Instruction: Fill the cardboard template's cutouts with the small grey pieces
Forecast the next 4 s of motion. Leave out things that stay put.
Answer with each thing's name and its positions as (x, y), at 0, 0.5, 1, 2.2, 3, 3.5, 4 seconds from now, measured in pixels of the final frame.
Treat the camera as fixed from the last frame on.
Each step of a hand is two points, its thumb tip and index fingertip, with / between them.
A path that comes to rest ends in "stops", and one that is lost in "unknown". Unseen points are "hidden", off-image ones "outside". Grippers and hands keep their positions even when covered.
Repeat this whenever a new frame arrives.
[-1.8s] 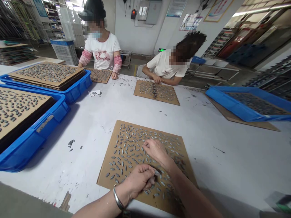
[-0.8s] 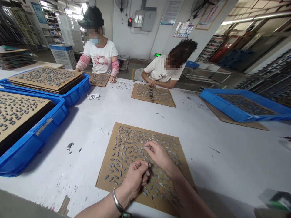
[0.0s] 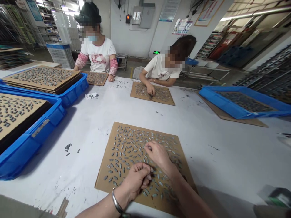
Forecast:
handful of small grey pieces: (150, 172) (149, 172) (149, 172) (151, 172) (150, 172) (147, 171) (158, 181)
left hand: (153, 168)/(150, 172) (153, 168)/(149, 172) (153, 168)/(150, 171) (154, 168)/(151, 171) (153, 168)/(151, 171) (146, 160)/(151, 161) (159, 174)/(159, 181)
right hand: (147, 146)/(146, 148) (143, 146)/(142, 148) (148, 143)/(146, 145) (154, 148)/(152, 150) (152, 146)/(151, 148) (148, 176)/(143, 175) (148, 149)/(148, 152)

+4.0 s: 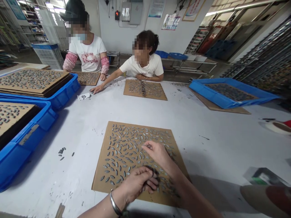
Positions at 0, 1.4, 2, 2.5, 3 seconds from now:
left hand: (153, 169)/(154, 176) (155, 171)/(152, 176) (155, 172)/(153, 177) (157, 173)/(154, 178) (157, 175)/(155, 179)

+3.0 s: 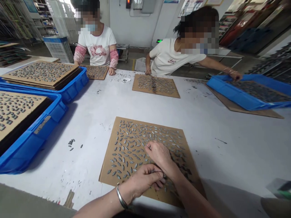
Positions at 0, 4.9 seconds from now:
left hand: (167, 175)/(163, 178) (115, 159)/(118, 147)
right hand: (148, 146)/(148, 149) outside

